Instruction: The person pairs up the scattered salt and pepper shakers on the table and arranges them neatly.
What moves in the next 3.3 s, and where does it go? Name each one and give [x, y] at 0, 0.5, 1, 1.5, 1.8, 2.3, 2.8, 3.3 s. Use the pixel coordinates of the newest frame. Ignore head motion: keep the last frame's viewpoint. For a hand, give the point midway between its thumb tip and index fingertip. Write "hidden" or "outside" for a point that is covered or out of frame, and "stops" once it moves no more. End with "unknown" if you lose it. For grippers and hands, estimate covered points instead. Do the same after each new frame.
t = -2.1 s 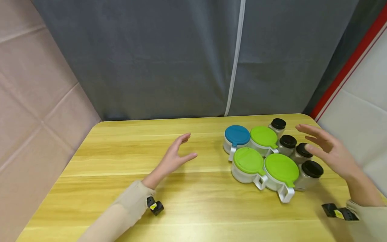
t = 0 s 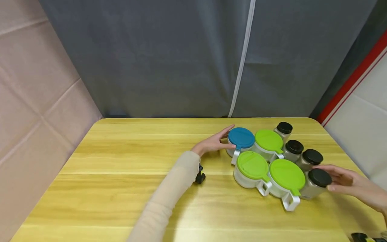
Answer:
white seasoning pot with blue lid: [241, 143] [241, 143] [239, 148] [237, 149] [234, 151] [231, 151] [227, 151] [210, 148]
glass shaker with black cap: [316, 183] [316, 183] [316, 183] [316, 183] [316, 183] [316, 183] [321, 179] [331, 170]
left hand: [235, 135] [236, 137] [235, 141] [234, 143] [232, 146] [230, 146] [226, 147] [208, 144]
right hand: [321, 177] [321, 177] [321, 177] [318, 177] [319, 178] [319, 177] [326, 171] [340, 158]

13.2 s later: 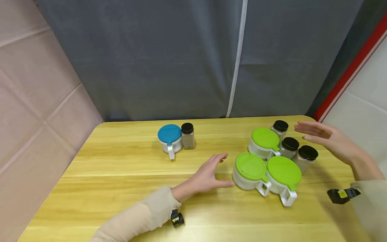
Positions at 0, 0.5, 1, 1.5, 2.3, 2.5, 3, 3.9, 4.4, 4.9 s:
white seasoning pot with green lid: [250, 171] [250, 171] [250, 171] [250, 170] [250, 170] [250, 171] [243, 171] [225, 169] [217, 162] hidden
glass shaker with black cap: [305, 159] [305, 159] [305, 159] [305, 159] [305, 158] [305, 158] [306, 158] [311, 159] [316, 154] hidden
left hand: [231, 169] [236, 170] [242, 167] [249, 168] [252, 168] [251, 168] [244, 167] [224, 165] [216, 158] unknown
right hand: [303, 130] [310, 145] [312, 154] [313, 154] [308, 153] [307, 153] [309, 151] [319, 149] [327, 141] unknown

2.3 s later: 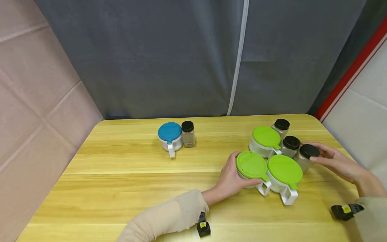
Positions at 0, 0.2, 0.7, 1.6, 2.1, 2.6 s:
white seasoning pot with green lid: [251, 169] [251, 170] [244, 169] [225, 168] [217, 161] hidden
glass shaker with black cap: [307, 157] [307, 158] [307, 157] [312, 158] [317, 153] hidden
left hand: [252, 167] [252, 167] [244, 166] [224, 163] [216, 156] unknown
right hand: [309, 152] [309, 152] [310, 151] [320, 148] [329, 141] unknown

